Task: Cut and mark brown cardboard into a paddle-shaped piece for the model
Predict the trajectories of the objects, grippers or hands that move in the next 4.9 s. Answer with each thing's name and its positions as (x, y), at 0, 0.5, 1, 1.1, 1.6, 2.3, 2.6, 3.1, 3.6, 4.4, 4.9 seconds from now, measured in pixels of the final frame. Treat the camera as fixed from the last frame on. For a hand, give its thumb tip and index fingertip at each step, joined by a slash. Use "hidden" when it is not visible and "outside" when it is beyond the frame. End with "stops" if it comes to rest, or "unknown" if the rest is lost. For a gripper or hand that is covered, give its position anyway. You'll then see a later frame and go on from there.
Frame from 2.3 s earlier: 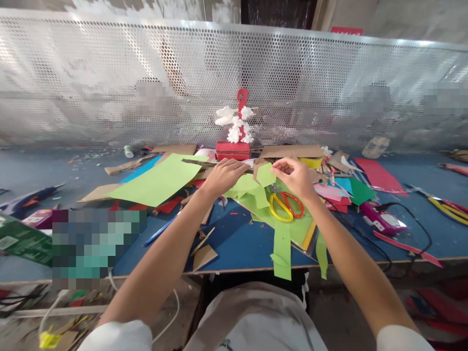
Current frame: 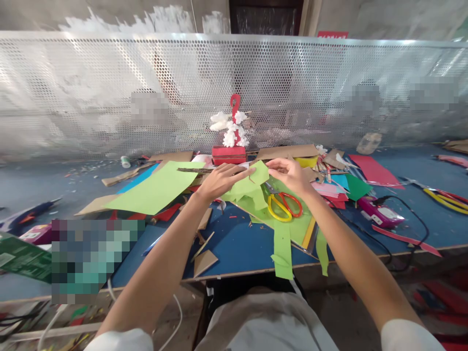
right hand: (266, 171)/(265, 167) (266, 173)/(264, 167) (265, 174)/(264, 165) (263, 180)/(261, 167) (265, 180)/(259, 182) (264, 166)/(268, 165) stops

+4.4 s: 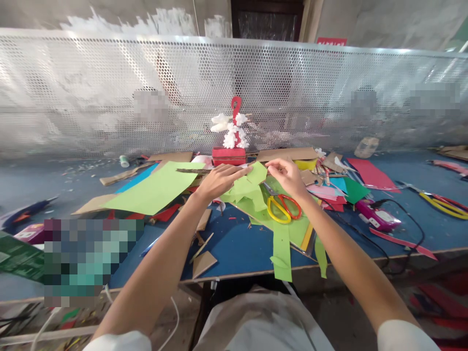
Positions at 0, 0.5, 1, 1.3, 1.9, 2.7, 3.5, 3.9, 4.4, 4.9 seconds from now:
brown cardboard model with green handle: (246, 170) (244, 170) (245, 169) (245, 169) (243, 160) hidden (234, 161) (235, 162) (235, 163) (238, 166)
small green paper hexagon: (257, 174) (256, 174) (257, 173) (256, 173) (271, 162) (275, 191) hidden hidden hidden hidden
small brown cardboard scrap: (308, 177) (308, 177) (308, 177) (308, 177) (308, 177) (308, 177) (308, 177) (297, 168) stops
left hand: (231, 178)/(251, 167) (232, 176)/(248, 165) (230, 178)/(250, 168) (230, 178)/(250, 168) (226, 166)/(234, 153) unknown
right hand: (266, 168)/(265, 168) (264, 171)/(265, 168) (265, 171)/(265, 168) (264, 171)/(265, 168) (278, 162)/(279, 159) (283, 187)/(277, 187) (297, 180)/(294, 181) (297, 176)/(294, 171) (295, 175)/(298, 168) (297, 174)/(298, 167)

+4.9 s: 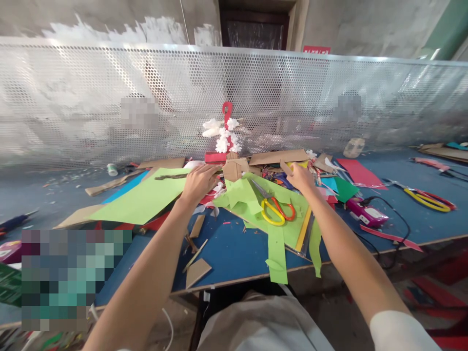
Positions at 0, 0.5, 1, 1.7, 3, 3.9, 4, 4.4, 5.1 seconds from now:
brown cardboard model with green handle: (230, 170) (229, 168) (230, 169) (231, 169) (238, 173) (239, 173) (239, 173) (238, 171) (236, 168)
blue hot glue gun: hidden hidden (284, 177) (288, 154) (265, 173) (262, 173) (261, 174) stops
small brown cardboard scrap: (288, 171) (295, 155) (273, 195) (273, 195) hidden hidden hidden hidden hidden
left hand: (216, 175)/(221, 168) (213, 173)/(220, 167) (214, 174)/(220, 168) (217, 175)/(221, 168) (223, 177)/(229, 171) (223, 177)/(230, 171) (222, 177)/(230, 171) stops
right hand: (289, 176)/(290, 169) (289, 165)/(291, 161) (283, 179)/(282, 177) (285, 164)/(289, 159) (256, 176)/(265, 179) (254, 177)/(260, 177) (254, 178)/(260, 179) (254, 180)/(263, 182) (253, 182)/(260, 181)

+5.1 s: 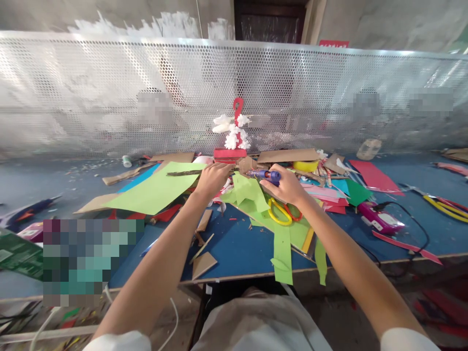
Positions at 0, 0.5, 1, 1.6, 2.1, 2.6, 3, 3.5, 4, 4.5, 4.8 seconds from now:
brown cardboard model with green handle: (244, 166) (243, 165) (242, 164) (242, 164) (242, 164) (242, 166) (243, 166) (244, 169) (247, 170) (238, 161) (232, 160)
blue hot glue gun: (269, 176) (270, 176) (273, 175) (270, 176) (272, 175) (277, 172) (277, 172) (278, 171) (278, 170) (289, 163) (292, 162)
left hand: (228, 171)/(235, 167) (226, 171)/(232, 166) (227, 171)/(232, 165) (227, 171)/(232, 166) (227, 171)/(232, 166) (225, 173)/(232, 166) (225, 172)/(232, 166) (227, 172)/(235, 168) (231, 173)/(238, 168) (226, 170)/(230, 162) (223, 170)/(223, 160)
right hand: (261, 181)/(269, 180) (263, 180)/(271, 182) (265, 179)/(275, 181) (262, 181)/(269, 182) (265, 179)/(275, 181) (268, 176)/(277, 177) (268, 176)/(280, 178) (269, 174)/(278, 176) (268, 173)/(274, 174) (280, 165)/(280, 174) (278, 171)/(283, 171)

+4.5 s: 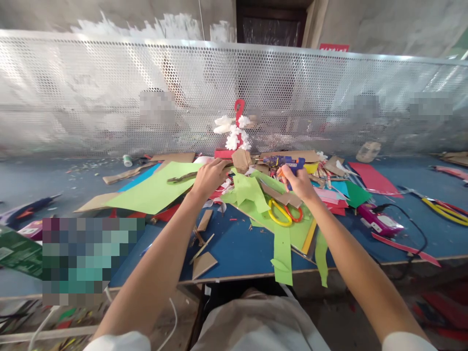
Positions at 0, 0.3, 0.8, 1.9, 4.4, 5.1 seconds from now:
brown cardboard model with green handle: (239, 162) (233, 161) (231, 159) stops
blue hot glue gun: (290, 165) (292, 163) (285, 167) (269, 177) (257, 188) (259, 187)
left hand: (227, 171)/(231, 163) (224, 171)/(224, 161) (213, 169)/(215, 156) (247, 176)/(249, 172) (253, 188)/(255, 185) (253, 187)/(252, 185)
right hand: (280, 166)/(280, 175) (279, 172)/(284, 172) (274, 171)/(279, 175) (266, 181)/(273, 189) unknown

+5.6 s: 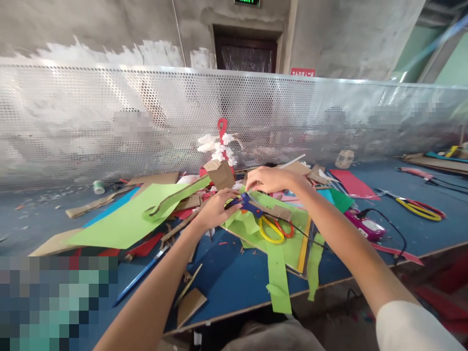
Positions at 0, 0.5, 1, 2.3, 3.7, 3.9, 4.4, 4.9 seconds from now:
brown cardboard model with green handle: (218, 175) (218, 175) (218, 175) (218, 175) (232, 181) stops
blue hot glue gun: (247, 204) (246, 204) (245, 201) (244, 194) (263, 183) (264, 182) (266, 180) (261, 182)
long white glue stick: (280, 168) (286, 166) (271, 177) (296, 161) (334, 229) (352, 221) (350, 222) (341, 220)
left hand: (242, 204)/(240, 202) (241, 203)/(239, 202) (239, 202)/(239, 200) (236, 195)/(235, 191) (212, 191)/(219, 183) stops
right hand: (254, 188)/(247, 195) (252, 187)/(243, 190) (249, 189)/(240, 193) (247, 203)/(242, 198) (255, 185)/(256, 185) (256, 184)/(257, 184) (257, 183)/(258, 185) (252, 186)/(254, 187)

